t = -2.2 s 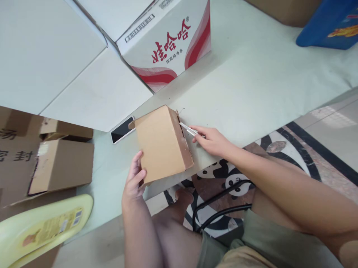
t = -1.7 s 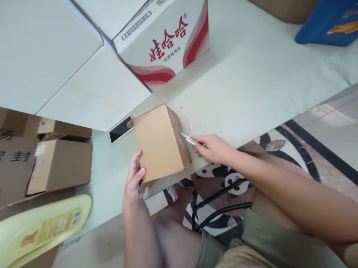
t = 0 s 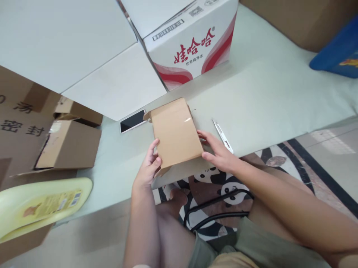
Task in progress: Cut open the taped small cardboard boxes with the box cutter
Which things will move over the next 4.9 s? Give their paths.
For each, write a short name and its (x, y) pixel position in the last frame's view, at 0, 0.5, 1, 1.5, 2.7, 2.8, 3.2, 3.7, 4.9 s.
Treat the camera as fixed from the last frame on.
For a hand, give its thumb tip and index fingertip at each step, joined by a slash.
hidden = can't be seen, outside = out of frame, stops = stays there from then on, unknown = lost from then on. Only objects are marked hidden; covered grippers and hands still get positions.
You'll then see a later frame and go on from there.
small brown cardboard box: (176, 134) (170, 130) (167, 127) (162, 135) (164, 135) (164, 135) (163, 136) (162, 136) (159, 135)
left hand: (161, 158)/(159, 140) (168, 178)/(165, 147) (148, 157)/(157, 140) (144, 148)/(150, 144) (142, 149)/(150, 144) (141, 149)/(151, 143) (141, 149)/(149, 143) stops
right hand: (199, 153)/(194, 132) (197, 136)/(195, 123) (192, 142)/(188, 126) (188, 148)/(185, 128) (185, 160)/(185, 129) (186, 160)/(185, 129) (185, 163)/(183, 130) (184, 156)/(183, 132) (186, 153)/(182, 136)

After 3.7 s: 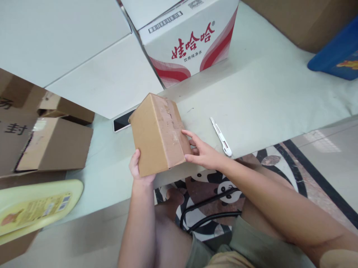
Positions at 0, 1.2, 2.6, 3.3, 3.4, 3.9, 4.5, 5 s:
right hand: (181, 158)/(180, 131) (183, 153)/(180, 136) (187, 153)/(182, 138) stops

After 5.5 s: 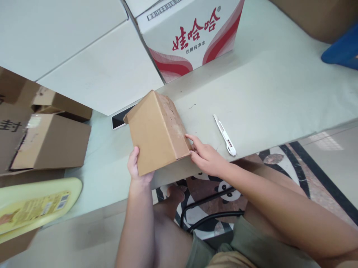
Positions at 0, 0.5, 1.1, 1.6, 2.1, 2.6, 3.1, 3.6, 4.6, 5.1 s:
small brown cardboard box: (158, 132) (158, 133) (158, 133) (158, 133) (159, 132) (107, 128) (142, 127) (136, 128) (128, 136) (124, 140)
white box cutter: (225, 136) (225, 136) (225, 136) (225, 136) (225, 136) (214, 125) (215, 104) (189, 137) (180, 141) (169, 153)
left hand: (136, 145)/(144, 141) (137, 145)/(144, 140) (136, 145)/(144, 140) (137, 145)/(145, 141) (136, 146)/(145, 141) (149, 164)/(114, 154) (154, 165)/(133, 152) (159, 168)/(139, 156) unknown
right hand: (189, 152)/(184, 136) (189, 152)/(183, 136) (189, 152)/(184, 136) (189, 152)/(183, 136) (208, 133)/(208, 128) (214, 130)/(216, 129) (212, 108)/(200, 105) (197, 128)/(174, 124) (191, 149)/(179, 143) (183, 156)/(166, 147)

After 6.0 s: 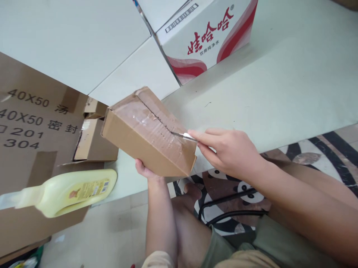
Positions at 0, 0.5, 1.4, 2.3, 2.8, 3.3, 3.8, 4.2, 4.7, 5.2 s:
small brown cardboard box: (150, 132) (131, 132) (150, 136) (189, 121) (186, 121) (186, 128) (193, 118) (178, 121) (183, 120) (187, 120)
white box cutter: (191, 138) (211, 119) (230, 119) stops
left hand: (134, 159)/(143, 143) (125, 157)/(137, 138) (160, 146)/(168, 138) (162, 143)/(168, 139) (152, 145)/(155, 141) (156, 147)/(158, 145) (161, 146)/(166, 146) (153, 144)/(157, 141) (157, 144)/(160, 142) (154, 145)/(159, 143)
right hand: (200, 142)/(186, 134) (216, 129)/(202, 121) (194, 147)/(192, 132) (207, 155)/(192, 130) (206, 127)/(211, 125) unknown

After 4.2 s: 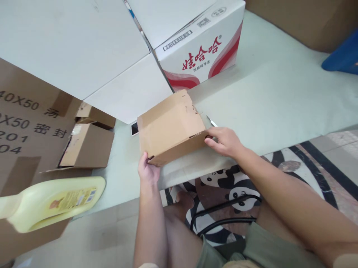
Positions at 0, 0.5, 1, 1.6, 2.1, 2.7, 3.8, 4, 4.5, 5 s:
small brown cardboard box: (172, 130) (177, 128) (180, 129) stops
left hand: (147, 151)/(151, 148) (151, 151)/(154, 149) (148, 151)/(153, 150) (148, 152)/(152, 150) (152, 150)/(155, 147) (152, 150)/(155, 148) (153, 149)/(156, 149) (153, 149)/(156, 149) (154, 148)/(157, 148) (155, 149)/(159, 147)
right hand: (202, 139)/(209, 142) (199, 135)/(199, 137) (206, 126)/(199, 121) (205, 127)/(198, 122) (204, 126)/(197, 121) (204, 127)/(197, 122) (204, 127)/(198, 123) (204, 128)/(198, 125) stops

